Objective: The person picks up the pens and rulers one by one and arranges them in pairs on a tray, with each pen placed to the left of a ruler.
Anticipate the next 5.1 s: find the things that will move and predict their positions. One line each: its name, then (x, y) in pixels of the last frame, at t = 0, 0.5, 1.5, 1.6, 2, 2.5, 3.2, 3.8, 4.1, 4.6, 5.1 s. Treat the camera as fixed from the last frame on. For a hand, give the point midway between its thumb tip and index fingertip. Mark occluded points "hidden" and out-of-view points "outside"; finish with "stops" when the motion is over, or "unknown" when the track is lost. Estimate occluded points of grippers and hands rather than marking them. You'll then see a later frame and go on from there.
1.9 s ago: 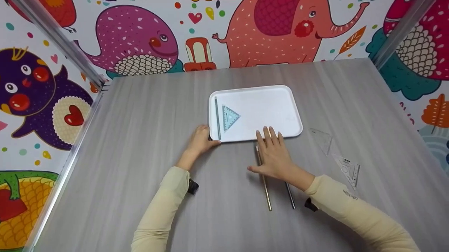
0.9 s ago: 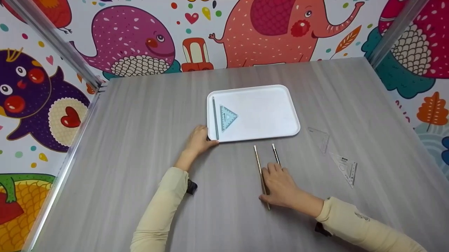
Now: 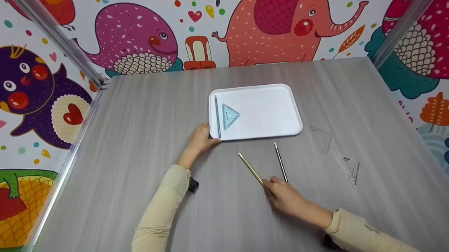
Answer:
gold pencil: (258, 179) (261, 183) (259, 183) (257, 181) (254, 178) (251, 171) (248, 168) (249, 163) (247, 161) (247, 153) (245, 146)
right hand: (264, 192) (267, 193) (262, 198) (260, 197) (257, 194) (253, 187) (251, 182) (249, 178) (248, 176) (247, 167) (245, 159)

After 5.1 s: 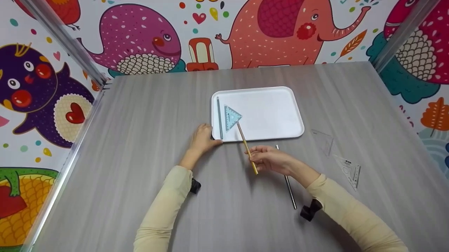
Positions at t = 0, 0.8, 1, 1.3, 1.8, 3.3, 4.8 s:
gold pencil: (247, 148) (247, 140) (246, 137) (248, 132) (248, 125) (248, 118) (246, 115)
right hand: (247, 160) (246, 151) (246, 148) (247, 144) (247, 138) (248, 129) (246, 125)

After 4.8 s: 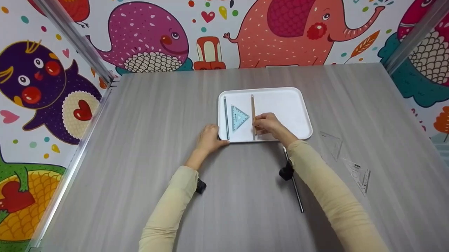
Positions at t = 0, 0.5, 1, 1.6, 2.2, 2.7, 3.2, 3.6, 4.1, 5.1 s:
right hand: (253, 126) (253, 127) (254, 127) (254, 127) (258, 125) (262, 129) (276, 136) (280, 144) (285, 148) (310, 146)

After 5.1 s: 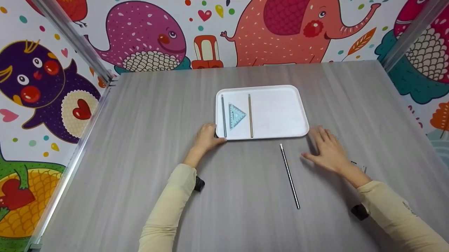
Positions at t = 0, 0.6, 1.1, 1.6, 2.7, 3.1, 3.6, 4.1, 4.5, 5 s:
clear pale triangle ruler: (329, 139) (329, 139) (328, 140) (328, 141) (307, 134) (296, 136) (283, 131) (276, 128) (274, 126) (269, 126)
right hand: (307, 143) (329, 141) (328, 144) (330, 144) (314, 138) (304, 137) (293, 132) (285, 128) (281, 126) (278, 124)

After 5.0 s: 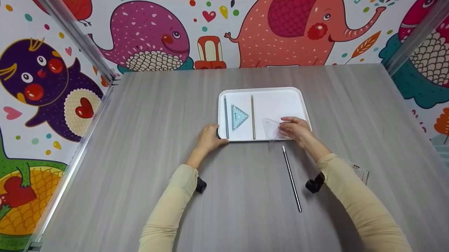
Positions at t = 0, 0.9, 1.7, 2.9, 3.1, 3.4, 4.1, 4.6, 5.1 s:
clear pale triangle ruler: (272, 128) (269, 123) (268, 118) stops
right hand: (280, 126) (277, 121) (277, 116) (275, 115) (275, 115) (276, 116) (273, 129) (276, 140) (280, 152)

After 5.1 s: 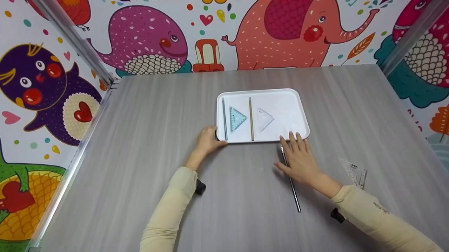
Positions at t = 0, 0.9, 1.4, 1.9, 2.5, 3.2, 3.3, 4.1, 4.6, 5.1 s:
black pencil: (291, 181) (291, 181) (291, 181) (293, 179) (289, 183) (286, 198) (286, 198) (286, 188) (287, 182) (288, 176)
right hand: (278, 153) (289, 178) (291, 185) (293, 188) (297, 195) (289, 209) (290, 208) (290, 202) (291, 196) (292, 189)

